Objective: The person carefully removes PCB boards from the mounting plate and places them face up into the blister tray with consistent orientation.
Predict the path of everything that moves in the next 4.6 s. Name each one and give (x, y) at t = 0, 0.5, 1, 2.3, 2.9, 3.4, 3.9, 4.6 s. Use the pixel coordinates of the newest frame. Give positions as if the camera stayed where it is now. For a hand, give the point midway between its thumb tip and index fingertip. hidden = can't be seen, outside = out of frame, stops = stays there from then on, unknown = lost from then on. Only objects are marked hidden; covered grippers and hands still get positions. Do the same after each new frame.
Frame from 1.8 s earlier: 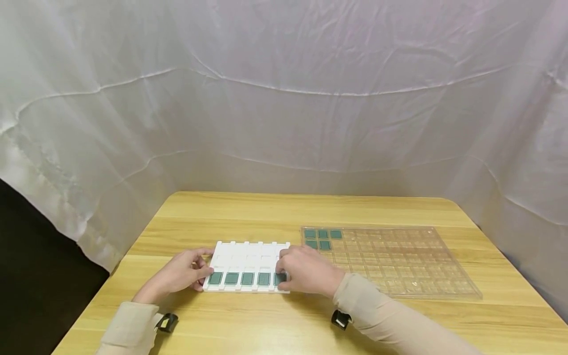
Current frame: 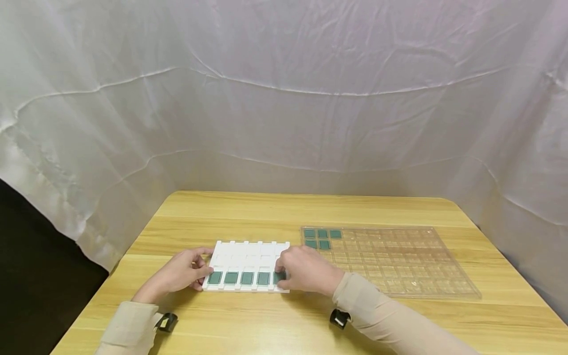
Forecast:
small green square PCB: (280, 278) (281, 276) (283, 273) (301, 259) (309, 256) (317, 253) (324, 250) (328, 250)
right hand: (280, 282) (281, 279) (284, 275) (298, 261) (307, 259) (314, 256) (321, 253) (326, 252)

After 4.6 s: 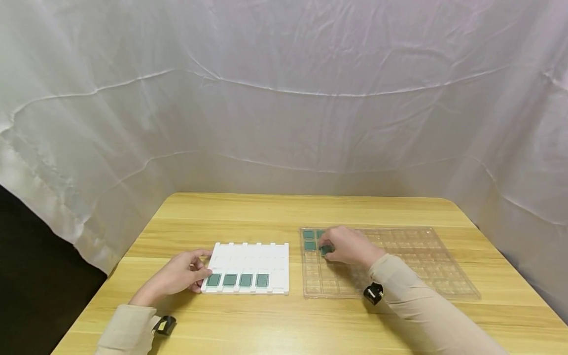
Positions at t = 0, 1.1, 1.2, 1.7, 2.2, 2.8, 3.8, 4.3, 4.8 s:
small green square PCB: (327, 250) (337, 243) (337, 243) (337, 245) (337, 245) hidden hidden (337, 246) (337, 246)
right hand: (325, 253) (334, 245) (335, 245) (335, 247) (335, 247) (331, 248) (295, 258) (272, 278) (261, 284)

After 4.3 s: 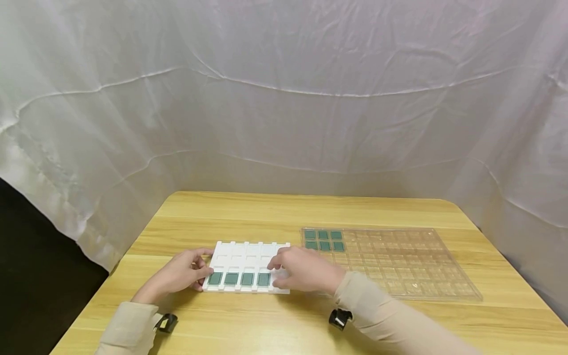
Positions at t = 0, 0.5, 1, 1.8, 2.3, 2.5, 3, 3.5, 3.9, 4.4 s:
small green square PCB: (264, 279) (264, 279) (264, 278) (265, 278) (264, 278) (264, 278) (263, 279) (264, 278) (263, 277) (276, 264)
right hand: (273, 277) (263, 284) (263, 283) (266, 284) (268, 283) (269, 282) (270, 280) (270, 280) (270, 281) (278, 269)

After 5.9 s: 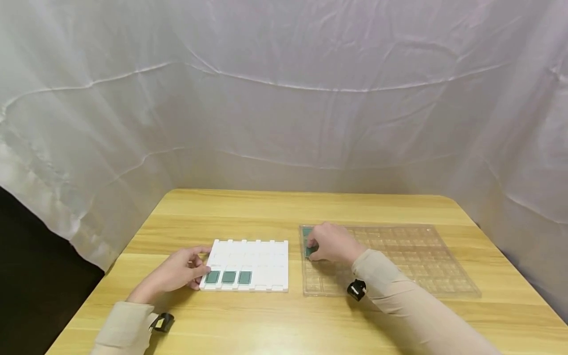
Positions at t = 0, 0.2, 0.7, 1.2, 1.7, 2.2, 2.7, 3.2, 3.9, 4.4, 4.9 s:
right hand: (311, 255) (311, 256) (315, 258) (306, 256) (284, 259) (263, 271) (247, 281) stops

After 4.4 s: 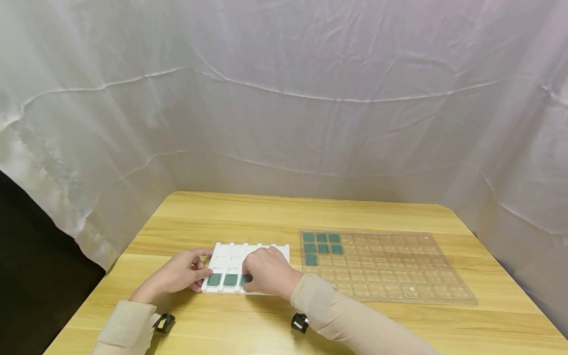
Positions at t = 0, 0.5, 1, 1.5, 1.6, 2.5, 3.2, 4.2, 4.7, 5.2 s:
small green square PCB: (247, 280) (247, 280) (249, 277) (254, 273) (256, 272) (271, 263) (285, 259) (307, 256) (317, 254) (323, 257)
right hand: (251, 284) (249, 283) (251, 281) (255, 278) (256, 276) (269, 266) (285, 263) (307, 262) (315, 258) (324, 263)

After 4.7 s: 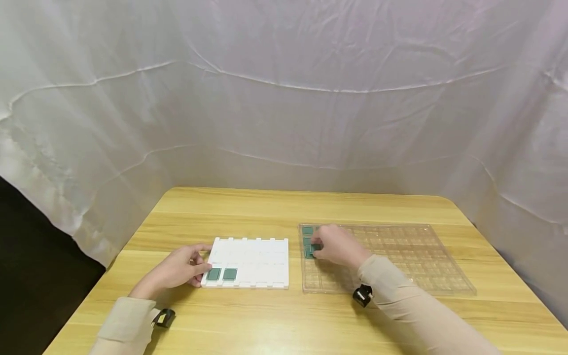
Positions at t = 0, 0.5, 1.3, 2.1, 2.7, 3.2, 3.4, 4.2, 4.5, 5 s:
right hand: (314, 253) (323, 257) (323, 255) (323, 255) (323, 255) (314, 253) (311, 253) (268, 260) (252, 265) (240, 273)

